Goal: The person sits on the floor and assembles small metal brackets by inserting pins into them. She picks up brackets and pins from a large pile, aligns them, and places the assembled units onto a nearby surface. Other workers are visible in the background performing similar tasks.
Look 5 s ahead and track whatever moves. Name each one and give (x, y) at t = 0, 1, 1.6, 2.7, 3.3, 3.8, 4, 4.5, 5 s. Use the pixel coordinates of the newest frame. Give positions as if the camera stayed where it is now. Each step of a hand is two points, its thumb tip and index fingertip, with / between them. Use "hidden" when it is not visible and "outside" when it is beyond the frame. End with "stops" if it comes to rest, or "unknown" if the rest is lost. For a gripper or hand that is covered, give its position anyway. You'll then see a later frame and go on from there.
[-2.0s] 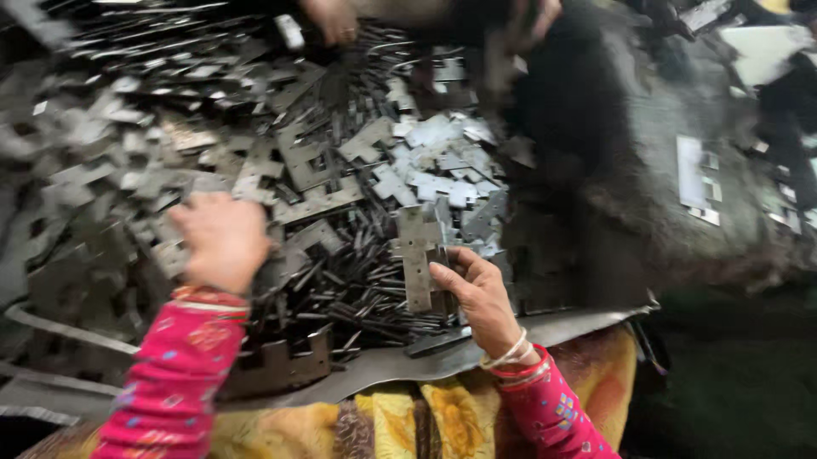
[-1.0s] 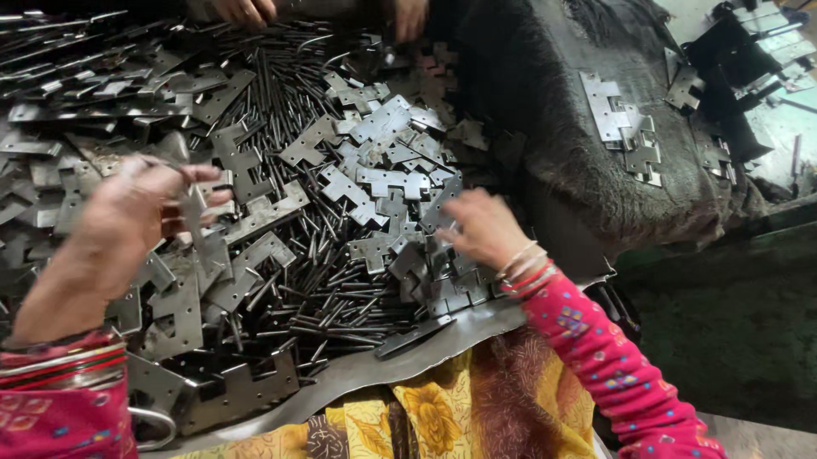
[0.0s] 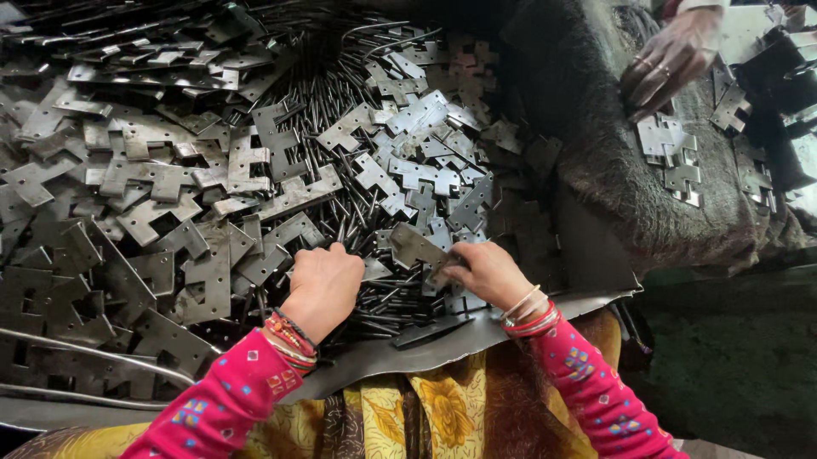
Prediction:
large notched steel hinge leaf: (366, 269) (246, 159) (346, 237) (538, 165) (646, 106) (646, 106) (646, 106) hidden hidden
small notched steel hinge leaf: (419, 249) (426, 238) (365, 243) (558, 156) (659, 106) (659, 106) (659, 106) hidden hidden
large notched steel hinge leaf: hidden hidden hidden (311, 188) (312, 154) (364, 228) (371, 258) (372, 262) (373, 266)
small notched steel hinge leaf: hidden hidden hidden hidden hidden hidden (467, 178) (453, 225) (451, 223)
left hand: (341, 283)/(341, 280) (290, 151)/(297, 156) (343, 199)/(366, 216) (302, 180)/(297, 181) (290, 149)/(308, 153) (365, 254)/(347, 241) (354, 265)/(355, 258) (342, 256)/(341, 255) (346, 274)/(346, 272)
right hand: (443, 271)/(451, 259) (450, 257)/(453, 251) (360, 298)/(368, 272) (563, 181)/(558, 175) (586, 120)/(598, 115) (480, 198)/(473, 190) (475, 198)/(489, 182) (459, 241)/(468, 225) (457, 240)/(467, 226)

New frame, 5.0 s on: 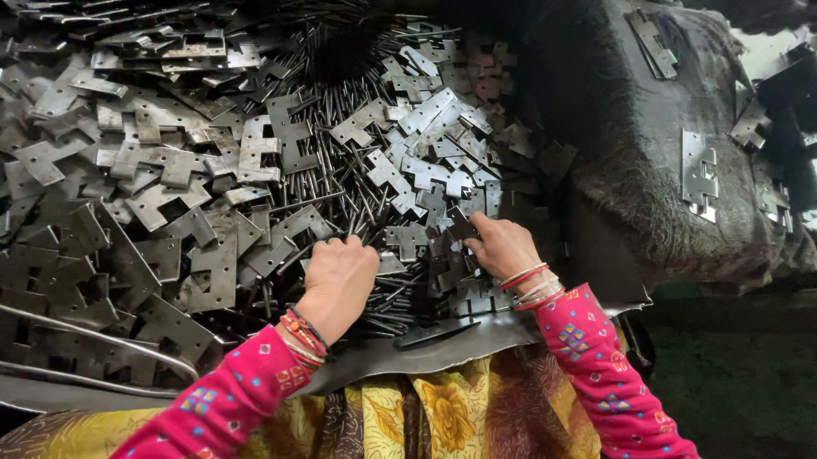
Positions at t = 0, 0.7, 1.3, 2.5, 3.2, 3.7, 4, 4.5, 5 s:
large notched steel hinge leaf: (384, 264) (315, 212) (362, 246) (661, 115) (663, 118) (663, 118) (663, 118) (663, 118) hidden
small notched steel hinge leaf: (463, 224) (461, 222) (387, 246) (678, 112) (676, 118) (676, 118) (676, 118) (676, 118) hidden
large notched steel hinge leaf: hidden hidden hidden (243, 206) (352, 199) (243, 158) (322, 212) (284, 183) (362, 246)
small notched steel hinge leaf: hidden hidden hidden hidden hidden (408, 231) (431, 217) (417, 214) (380, 241)
left hand: (354, 270)/(355, 269) (345, 190)/(351, 186) (371, 210)/(395, 217) (296, 242)/(283, 218) (352, 203)/(358, 204) (268, 141)/(279, 114) (321, 233)/(328, 212) (303, 157)/(321, 166) (350, 197)/(388, 217)
right hand: (466, 242)/(477, 229) (458, 218)/(464, 211) (412, 251)/(407, 239) (671, 109)/(686, 109) (407, 253)/(416, 225) (407, 242)/(420, 222) (424, 233)/(438, 220) (425, 226)/(431, 223) (376, 252)/(380, 244)

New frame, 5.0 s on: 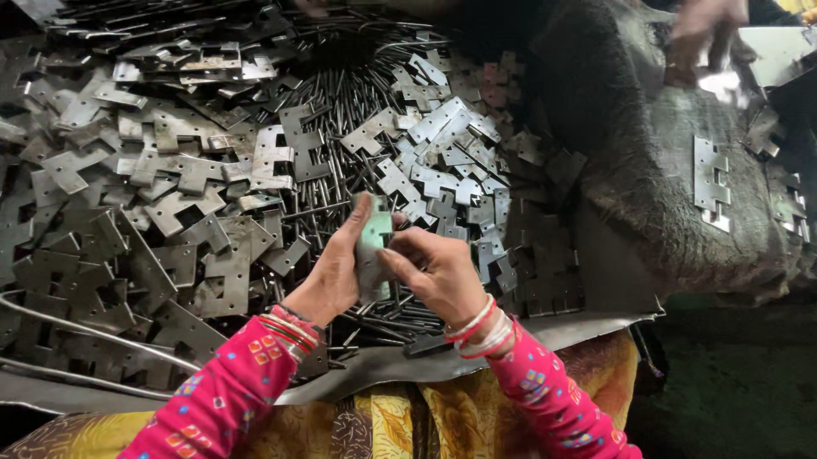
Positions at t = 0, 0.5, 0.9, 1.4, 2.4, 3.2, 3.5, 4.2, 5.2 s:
large notched steel hinge leaf: (373, 249) (393, 263) (403, 264) (536, 182) (664, 141) (664, 141) (664, 141) (664, 141) hidden
small notched steel hinge leaf: (393, 244) (407, 256) (423, 259) (568, 170) (678, 141) (678, 141) (678, 141) (678, 141) hidden
large notched steel hinge leaf: hidden hidden hidden (335, 230) (289, 176) (307, 163) (303, 202) (354, 254) (530, 189)
small notched steel hinge leaf: hidden hidden hidden hidden (404, 183) (398, 197) (422, 179) (376, 245) (546, 189)
left hand: (362, 200)/(399, 221) (389, 225)/(390, 242) (277, 277)/(307, 218) (329, 253)/(327, 215) (285, 214)/(307, 158) (323, 176)/(325, 186) (317, 187)/(336, 182) (357, 216)/(387, 222) (287, 269)/(285, 199)
right hand: (387, 255)/(390, 247) (417, 269)/(410, 257) (419, 272)/(417, 263) (561, 193)/(559, 188) (412, 204)/(426, 199) (405, 215)/(419, 207) (421, 171)/(431, 171) (377, 269)/(372, 251) (522, 217)/(520, 206)

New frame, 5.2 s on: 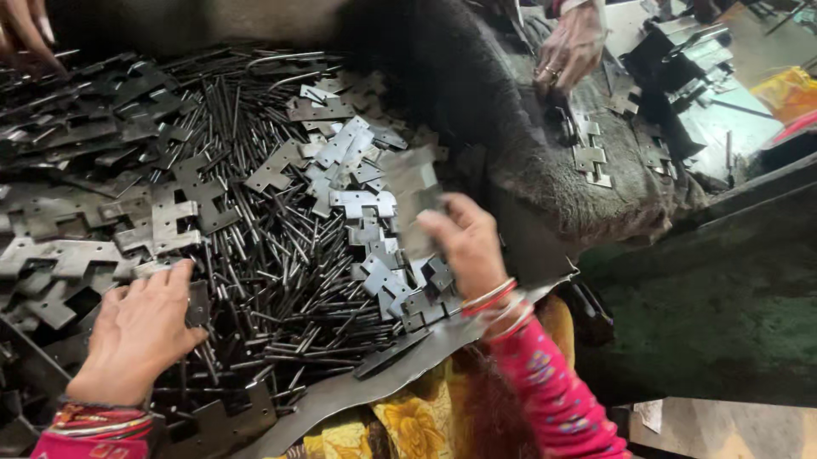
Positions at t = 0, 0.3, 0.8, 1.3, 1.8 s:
large notched steel hinge leaf: (414, 198) (537, 121) (538, 86) (528, 103) (528, 103)
small notched steel hinge leaf: (431, 193) (554, 116) (547, 109) (539, 101) (539, 101)
large notched steel hinge leaf: (194, 302) (195, 295) (236, 276) (189, 226) (143, 269)
small notched steel hinge leaf: hidden hidden hidden (354, 206) (315, 238)
left hand: (207, 331)/(186, 259) (205, 326)/(191, 280) (212, 263)/(183, 264) (193, 269)/(163, 211) (127, 248)/(160, 237)
right hand: (426, 220)/(424, 208) (546, 127)/(551, 121) (519, 98)/(539, 86) (355, 223)/(362, 201) (331, 257)/(341, 248)

